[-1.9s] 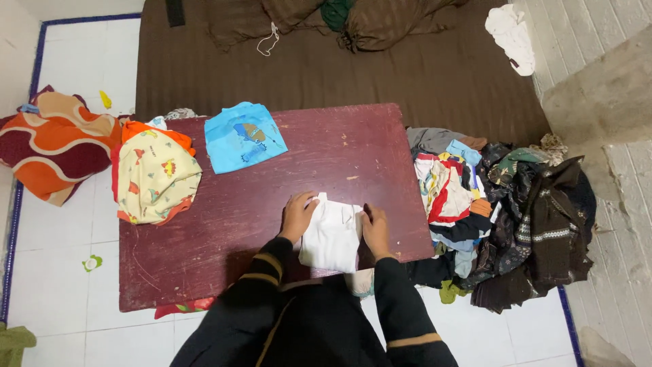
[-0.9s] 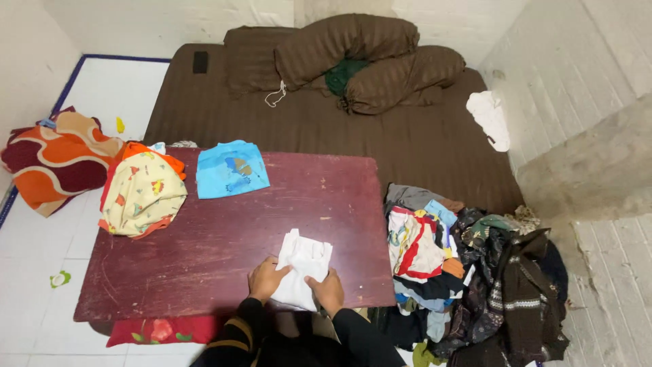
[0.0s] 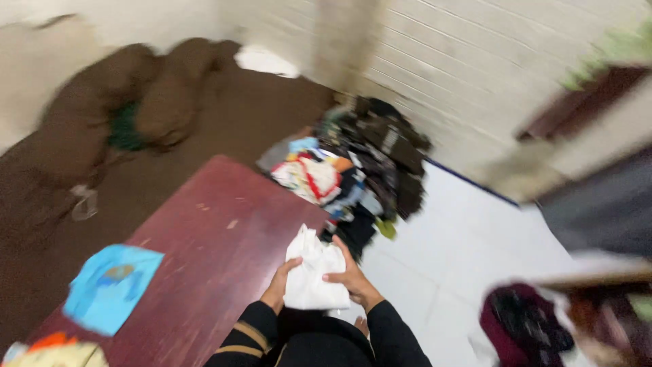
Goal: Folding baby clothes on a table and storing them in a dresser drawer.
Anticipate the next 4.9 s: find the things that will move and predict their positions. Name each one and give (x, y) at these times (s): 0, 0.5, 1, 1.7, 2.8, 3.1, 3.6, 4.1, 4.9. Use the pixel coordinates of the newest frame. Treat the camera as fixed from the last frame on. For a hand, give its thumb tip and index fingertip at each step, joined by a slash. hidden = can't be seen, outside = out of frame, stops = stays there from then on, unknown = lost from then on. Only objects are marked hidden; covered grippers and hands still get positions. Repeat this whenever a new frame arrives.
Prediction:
white baby undershirt: (315, 273) outside outside hidden outside outside outside outside hidden
left hand: (301, 260)/(314, 256) outside outside unknown
right hand: (323, 278)/(332, 236) outside outside unknown

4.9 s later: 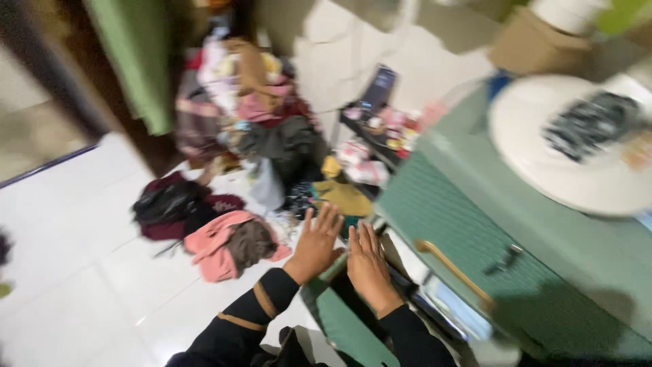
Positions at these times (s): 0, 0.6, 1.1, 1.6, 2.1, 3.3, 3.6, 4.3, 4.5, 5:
green dresser drawer: (372, 311) (372, 311) (372, 311) (372, 311) (416, 342) (440, 277) (431, 276) hidden hidden hidden
left hand: (341, 251)/(341, 216) (115, 344)/(70, 320) outside outside/(136, 335) outside/(358, 335) (353, 282)/(368, 251) (310, 300)/(317, 261) outside outside outside
right hand: (351, 254)/(354, 228) (113, 351)/(88, 322) outside (209, 350)/(212, 319) outside/(409, 363) (438, 292)/(445, 277) (428, 292)/(438, 281) outside/(127, 358) outside outside

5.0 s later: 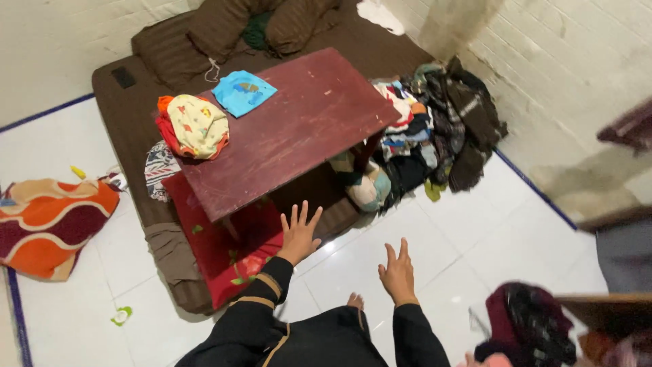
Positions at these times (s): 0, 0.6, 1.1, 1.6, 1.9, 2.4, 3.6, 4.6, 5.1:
yellow dinosaur-print tank top: (198, 125) (198, 125) (201, 127) (263, 64) (290, 61) (305, 45) (345, 62) (311, 129) (318, 104)
left hand: (320, 243)/(321, 207) (281, 167)/(262, 153) (207, 132)/(195, 135) (247, 8)/outside (295, 5)/outside outside (307, 41)/(311, 26) (307, 145)/(297, 128) (345, 74)/(334, 74)
right hand: (380, 265)/(387, 242) (362, 182)/(355, 158) (320, 143)/(310, 122) (278, 73)/(276, 37) (304, 57)/(301, 37) outside (364, 83)/(347, 72) (365, 116)/(371, 114) (352, 65)/(344, 59)

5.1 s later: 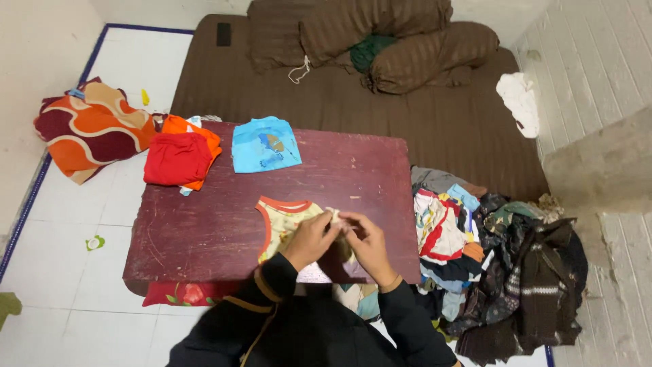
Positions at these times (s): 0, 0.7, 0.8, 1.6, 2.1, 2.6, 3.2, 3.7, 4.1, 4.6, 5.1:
yellow dinosaur-print tank top: (301, 226) (257, 255) (252, 239) (54, 208) outside (164, 256) (210, 227) (193, 211) stops
red baby shorts: (177, 159) (177, 159) (177, 159) (177, 159) (177, 159) (177, 159) (177, 159) (177, 159) (156, 156) (217, 212) (245, 224)
left hand: (337, 226)/(328, 214) (258, 161)/(249, 154) (237, 145)/(230, 139) outside outside (248, 279)/(246, 280) (212, 226)/(216, 209) (180, 180)/(173, 170) (155, 159)/(147, 156) (189, 246)/(202, 238) (209, 224)/(219, 216)
right hand: (344, 228)/(342, 214) (363, 158)/(362, 149) (366, 150)/(363, 144) (288, 76)/(279, 59) (173, 76)/(155, 68) (291, 189)/(287, 188) (288, 212)/(301, 195) (277, 235)/(290, 214) (271, 231)/(285, 210) (248, 193)/(206, 194) (267, 211)/(240, 209)

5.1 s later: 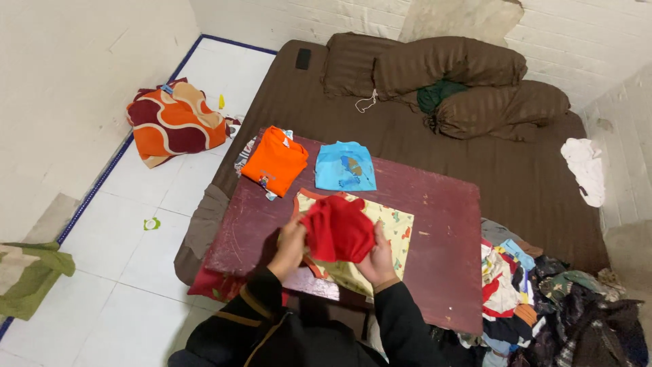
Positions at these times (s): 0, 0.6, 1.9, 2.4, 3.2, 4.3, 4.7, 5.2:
red baby shorts: (337, 229) (360, 259) (372, 252) (387, 280) outside (504, 311) (504, 311) (511, 303)
orange baby shirt: (274, 161) (274, 161) (261, 86) (277, 159) (318, 182) (318, 182) hidden hidden
cream garment with red trim: (498, 287) (498, 287) (498, 287) (498, 287) (498, 287) (498, 287) (498, 287) (501, 267)
left hand: (313, 223)/(319, 217) (356, 254)/(356, 248) (255, 111)/(250, 101) (287, 192)/(286, 181) (475, 271)/(477, 257) (475, 269)/(478, 253) (474, 272)/(477, 255) (512, 277)/(499, 255)
right hand: (378, 221)/(349, 215) (373, 262)/(377, 242) (380, 246)/(381, 240) (402, 282)/(403, 275) outside (463, 349)/(467, 345) (472, 334)/(476, 330) (504, 295)/(505, 286)

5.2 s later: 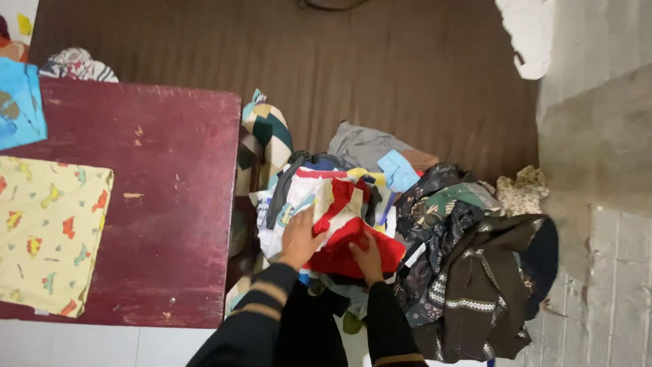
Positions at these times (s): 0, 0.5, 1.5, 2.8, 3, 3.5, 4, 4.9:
red baby shorts: (359, 252) (362, 252) (350, 287) (391, 252) (391, 250) (392, 251) (391, 248) (400, 245)
cream garment with red trim: (337, 211) (325, 221) (367, 250) hidden hidden hidden hidden hidden
white shorts with red waistband: (309, 186) (309, 186) (312, 202) (366, 193) (367, 193) (369, 190) hidden hidden
dark gray garment: (281, 194) (281, 194) (281, 194) (371, 219) (373, 218) (375, 218) (391, 219) (399, 218)
white and navy baby shirt: (324, 164) (324, 164) (324, 164) (313, 199) (312, 198) (313, 196) (354, 211) (375, 196)
white garment with plaid trim: hidden hidden hidden (288, 183) (288, 183) (288, 183) (288, 183) (318, 190)
left hand: (328, 232)/(312, 204) (303, 212)/(300, 197) (282, 219)/(251, 202) (286, 212)/(273, 199) (292, 210)/(282, 194) (304, 208)/(296, 195) (350, 233)/(356, 226) (360, 255)/(360, 227)
right hand: (350, 243)/(362, 228) (357, 241)/(358, 236) (373, 261)/(372, 255) (366, 252)/(367, 250) (367, 252)/(368, 251) (368, 254)/(372, 251) (357, 243)/(383, 243) (378, 248)/(396, 239)

